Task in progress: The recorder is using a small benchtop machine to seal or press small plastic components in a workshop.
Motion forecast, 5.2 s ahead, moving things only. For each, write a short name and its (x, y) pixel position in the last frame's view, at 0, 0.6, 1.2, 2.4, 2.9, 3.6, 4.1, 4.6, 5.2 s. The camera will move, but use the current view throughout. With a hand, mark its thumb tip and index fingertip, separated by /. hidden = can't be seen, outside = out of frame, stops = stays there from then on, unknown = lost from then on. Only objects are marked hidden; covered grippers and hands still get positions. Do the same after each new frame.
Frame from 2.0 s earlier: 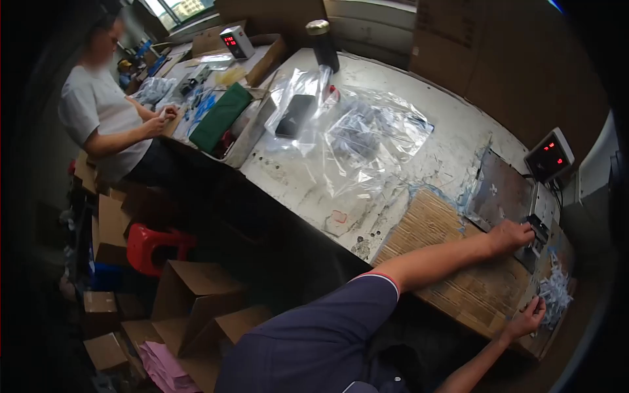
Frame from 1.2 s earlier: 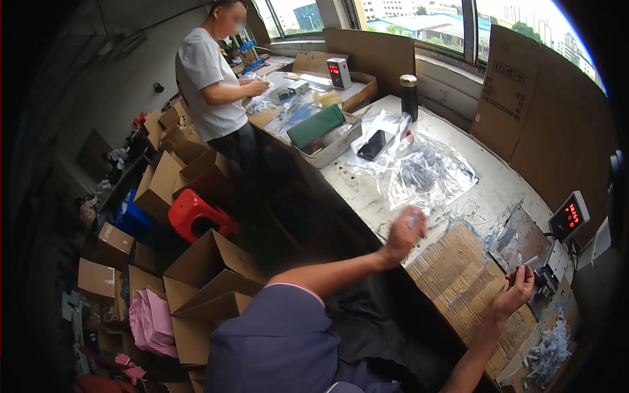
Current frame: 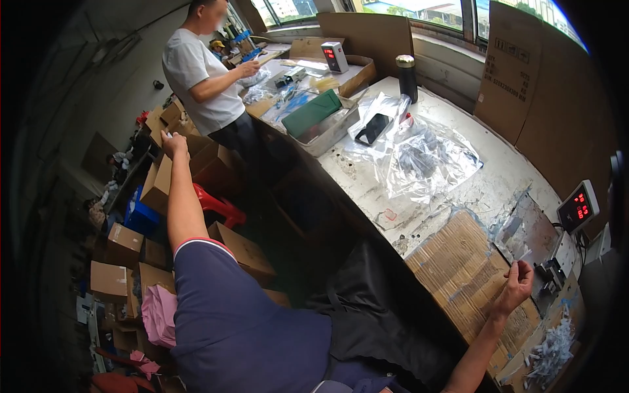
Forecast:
bunch of small translucent plastic tubes: (167, 136) (166, 140) (184, 140) (536, 283) (573, 345) (431, 175) (160, 154) (307, 154) (455, 339)
small translucent plastic tube: (524, 255) (520, 256) (522, 256) hidden (520, 256) (521, 257) (515, 256) (531, 258) (558, 218)
left hand: (175, 133)/(163, 130) (171, 137)/(160, 135) (192, 138)/(184, 135) (546, 302)/(542, 306) unknown
right hand: (517, 263)/(517, 262) (516, 264)/(517, 268) (517, 264)/(518, 263) (519, 266)/(520, 265) (518, 265)/(519, 264) (518, 266)/(519, 266) (513, 264)/(514, 264) (526, 267)/(527, 267) (541, 237)/(548, 230)

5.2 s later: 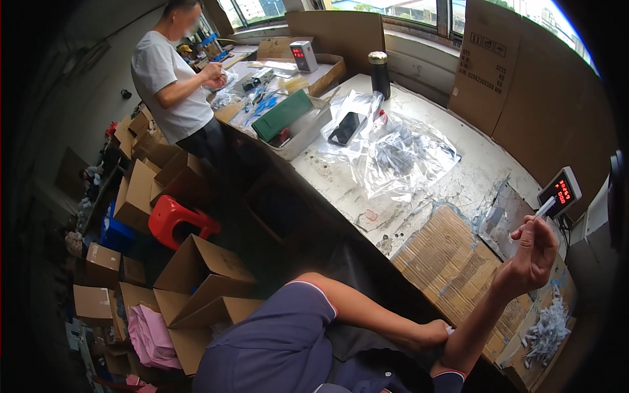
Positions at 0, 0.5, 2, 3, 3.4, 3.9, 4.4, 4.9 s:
bunch of small translucent plastic tubes: (449, 330) (443, 335) (486, 221) (510, 221) (511, 224) (520, 245) (521, 247) (522, 250)
small translucent plastic tube: (544, 207) (546, 211) (522, 255) (531, 267) stops
left hand: (459, 339)/(453, 345) (447, 348)/(441, 348) (497, 227)/(496, 229) (519, 223)/(517, 222) (519, 225)/(516, 224) (523, 248)/(522, 240) (523, 256)/(526, 250) (524, 254)/(528, 251)
right hand: (529, 227)/(535, 220) (533, 229)/(537, 223) (517, 264)/(522, 265) (526, 280)/(528, 283) (525, 281)/(526, 284) (528, 276)/(528, 284) (541, 291)/(540, 297) (538, 307)/(539, 307)

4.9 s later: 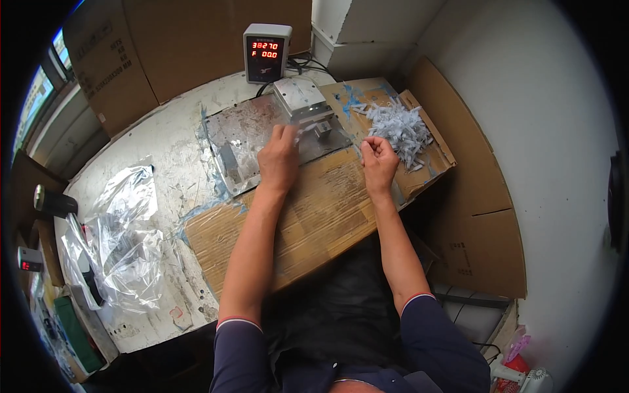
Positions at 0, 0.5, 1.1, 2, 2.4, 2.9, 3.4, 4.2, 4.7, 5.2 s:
bunch of small translucent plastic tubes: (287, 138) (291, 138) (276, 134) (261, 133) (256, 131) (255, 133) (258, 133) (286, 134) (289, 133) (291, 132)
small translucent plastic tube: (316, 130) (319, 136) (303, 144) (282, 141) hidden hidden hidden hidden hidden hidden
small translucent plastic tube: hidden hidden hidden (385, 172) (369, 169) (323, 144) (315, 133) stops
left hand: (292, 137)/(293, 131) (304, 140)/(299, 137) (292, 129)/(292, 132) (272, 123)/(273, 123) (264, 123)/(267, 123) (267, 124)/(265, 129) (269, 125)/(266, 129) (296, 135)/(282, 131) (297, 138)/(286, 129) (294, 134)/(291, 127)
right hand: (363, 141)/(364, 139) (328, 136)/(327, 132) (352, 157)/(354, 156) (389, 183)/(391, 177) (375, 175)/(377, 170) (328, 152)/(331, 150) (321, 141)/(324, 139) (318, 136)/(327, 143) (331, 151)/(339, 158) (389, 158)/(394, 163)

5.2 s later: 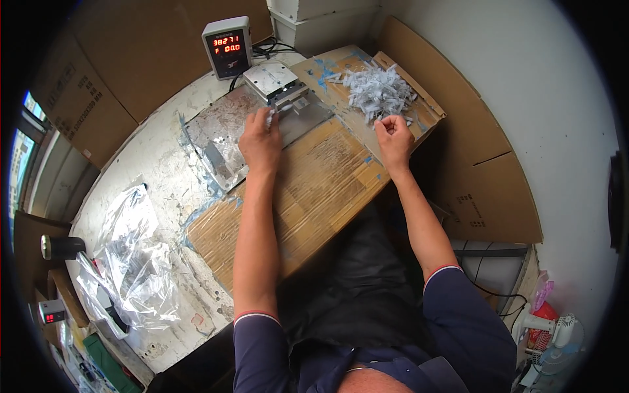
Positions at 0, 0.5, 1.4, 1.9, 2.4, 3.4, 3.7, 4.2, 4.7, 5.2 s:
bunch of small translucent plastic tubes: (270, 117) (240, 120) (233, 121) (235, 122) (235, 121) (245, 122) (271, 118) (271, 119) (271, 120) (256, 122)
small translucent plastic tube: (295, 109) (275, 111) hidden hidden hidden hidden hidden hidden hidden hidden
small translucent plastic tube: hidden (368, 118) (319, 134) (326, 135) (320, 143) (295, 113) (294, 111) (296, 110) (296, 110) (288, 119)
left hand: (273, 118)/(269, 112) (256, 110)/(259, 111) (243, 111)/(245, 110) (243, 113)/(245, 110) (243, 112)/(245, 110) (255, 110)/(252, 113) (281, 118)/(265, 114) (278, 120)/(267, 114) (276, 117)/(272, 113) (274, 115)/(275, 118)
right hand: (375, 121)/(381, 125) (370, 119)/(377, 126) (324, 133)/(317, 130) (329, 141)/(334, 137) (329, 147)/(334, 148) (299, 117)/(303, 121) (298, 116)/(305, 121) (299, 119)/(304, 123) (307, 111)/(309, 110) (297, 122)/(297, 119)

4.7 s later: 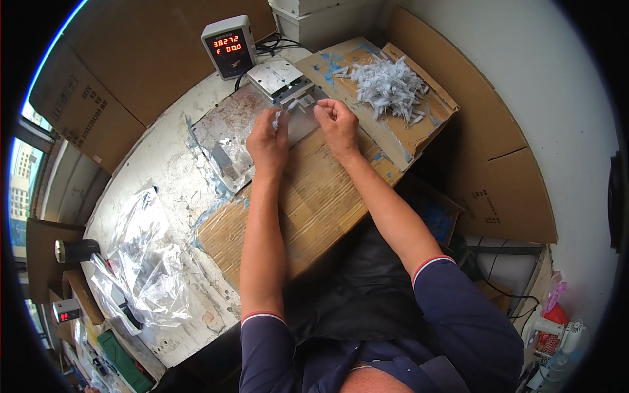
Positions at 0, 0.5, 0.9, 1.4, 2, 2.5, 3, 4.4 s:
bunch of small translucent plastic tubes: (277, 119) (262, 122) (253, 126) (274, 119) (253, 125) (246, 127) (255, 123) (279, 119)
small translucent plastic tube: (304, 106) (295, 116) hidden hidden hidden hidden hidden hidden
small translucent plastic tube: hidden hidden hidden (380, 112) (325, 127) (300, 110) stops
left hand: (283, 115)/(278, 112) (280, 114)/(281, 116) (265, 113)/(268, 115) (283, 111)/(284, 112) (256, 114)/(261, 115) (249, 114)/(252, 114) (259, 113)/(256, 116) (287, 114)/(279, 112)
right hand: (314, 108)/(317, 107) (304, 120)/(304, 116) (343, 122)/(344, 122) (384, 110)/(388, 118) (334, 137)/(339, 137) (309, 118)/(313, 121) (306, 115)/(311, 120) (387, 115)/(387, 107)

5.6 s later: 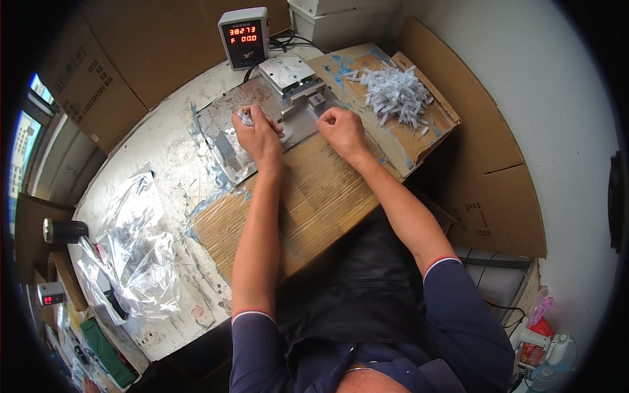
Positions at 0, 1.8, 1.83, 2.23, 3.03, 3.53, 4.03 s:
bunch of small translucent plastic tubes: (246, 119) (289, 110) (289, 109) (276, 114) (254, 115) (251, 115) (257, 114)
small translucent plastic tube: hidden hidden hidden (364, 116) (313, 130) (313, 112) (310, 107)
left hand: (254, 103)/(259, 108) (288, 112)/(282, 108) (289, 112)/(282, 108) (290, 109)/(283, 107) (264, 102)/(264, 106) (257, 103)/(258, 107) (264, 102)/(263, 106)
right hand: (320, 121)/(322, 122) (391, 122)/(385, 116) (391, 121)/(385, 116) (371, 118)/(368, 115) (320, 138)/(327, 128) (319, 120)/(323, 123) (316, 115)/(319, 119)

